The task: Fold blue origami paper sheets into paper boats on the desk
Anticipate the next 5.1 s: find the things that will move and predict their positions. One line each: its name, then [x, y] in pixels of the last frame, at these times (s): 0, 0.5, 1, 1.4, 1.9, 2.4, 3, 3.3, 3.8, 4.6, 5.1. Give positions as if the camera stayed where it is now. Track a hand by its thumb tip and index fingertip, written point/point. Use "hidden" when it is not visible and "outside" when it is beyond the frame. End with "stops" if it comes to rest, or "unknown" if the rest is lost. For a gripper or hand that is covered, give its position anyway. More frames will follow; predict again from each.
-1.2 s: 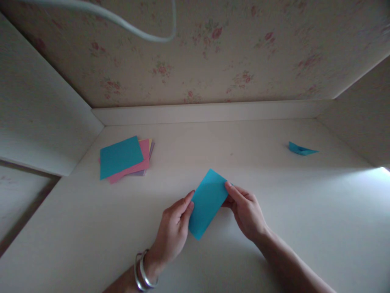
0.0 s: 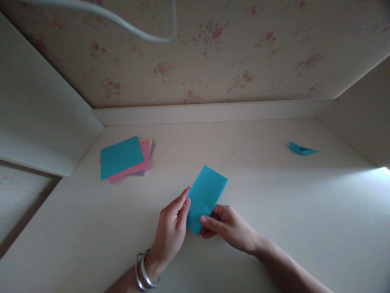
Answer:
blue origami paper sheet: [206, 199] [206, 198] [208, 200] [210, 204] [210, 207] [204, 200] [208, 198] [203, 206] [202, 210] [202, 215] [210, 193]
left hand: [189, 201]/[192, 188] [189, 200]/[192, 189] [191, 202]/[195, 189] [194, 204]/[198, 192] [196, 205]/[200, 194] [189, 197]/[192, 188] [191, 197]/[199, 196] [197, 202]/[203, 196] [192, 200]/[203, 197] [194, 204]/[197, 202] [194, 202]/[189, 187]
right hand: [199, 215]/[199, 225] [197, 232]/[201, 242] [206, 205]/[208, 223] [217, 192]/[215, 209] [228, 183]/[224, 198] [234, 179]/[229, 177] [225, 188]/[225, 173] [217, 194]/[216, 180] [217, 195]/[215, 183] [215, 199]/[208, 186] [226, 186]/[230, 182]

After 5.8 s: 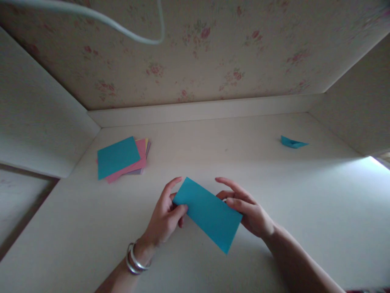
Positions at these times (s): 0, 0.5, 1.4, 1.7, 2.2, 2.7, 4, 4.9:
blue origami paper sheet: [208, 213] [207, 202] [207, 187] stops
left hand: [188, 204]/[179, 178] [187, 204]/[193, 191] [199, 205]/[201, 204] [200, 204]/[200, 207] [198, 203]/[195, 207] [197, 201]/[188, 209] [202, 203]/[204, 216] [202, 205]/[205, 220]
right hand: [225, 200]/[215, 182] [226, 208]/[210, 193] [214, 195]/[216, 198] [214, 190]/[219, 193] [213, 188]/[218, 187] [214, 189]/[217, 188] [213, 188]/[217, 188] [201, 199]/[209, 225]

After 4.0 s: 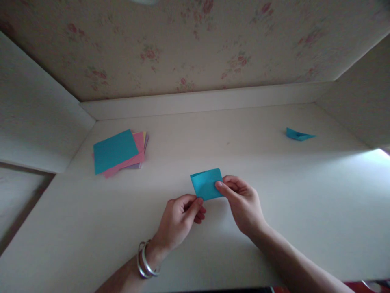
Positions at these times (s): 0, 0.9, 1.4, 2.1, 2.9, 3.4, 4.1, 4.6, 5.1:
blue origami paper sheet: [207, 184] [206, 182] [199, 179] [215, 195] [208, 193] [204, 191] [201, 182] [199, 180] [197, 177]
left hand: [204, 199]/[206, 211] [204, 201]/[207, 216] [196, 194]/[198, 208] [195, 196]/[202, 198] [183, 195]/[190, 187] [206, 207]/[212, 201] [199, 199]/[202, 198] [200, 193]/[202, 196] [196, 192]/[199, 194]
right hand: [216, 183]/[220, 183] [203, 195]/[212, 222] [231, 170]/[222, 177] [231, 178]/[222, 186] [224, 187]/[208, 184] [230, 188]/[213, 188] [219, 199]/[215, 200] [215, 184]/[217, 189] [213, 180]/[219, 187]

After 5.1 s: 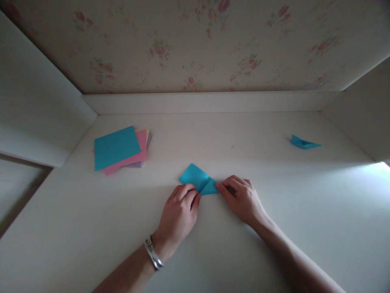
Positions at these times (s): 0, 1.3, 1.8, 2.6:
left hand: [199, 195]/[202, 197] [198, 193]/[199, 198] [197, 203]/[206, 194] [204, 206]/[204, 194]
right hand: [217, 184]/[222, 192] [217, 183]/[223, 193] [218, 183]/[219, 182] [210, 189]/[217, 179]

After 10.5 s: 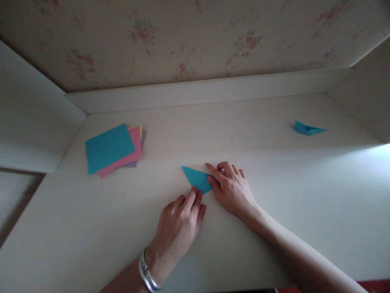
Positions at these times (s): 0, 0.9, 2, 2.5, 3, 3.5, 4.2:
blue origami paper sheet: [200, 180] [201, 180] [202, 187] [200, 181] [204, 196] [206, 200] [204, 201]
left hand: [200, 205]/[201, 194] [200, 206]/[201, 193] [200, 202]/[202, 197] [197, 189]/[188, 176] [199, 194]/[188, 184] [205, 202]/[201, 186] [202, 200]/[198, 187]
right hand: [211, 177]/[207, 165] [215, 177]/[221, 159] [211, 192]/[213, 191] [213, 198]/[214, 199] [213, 200]/[202, 197] [207, 210]/[202, 193] [207, 209]/[200, 191]

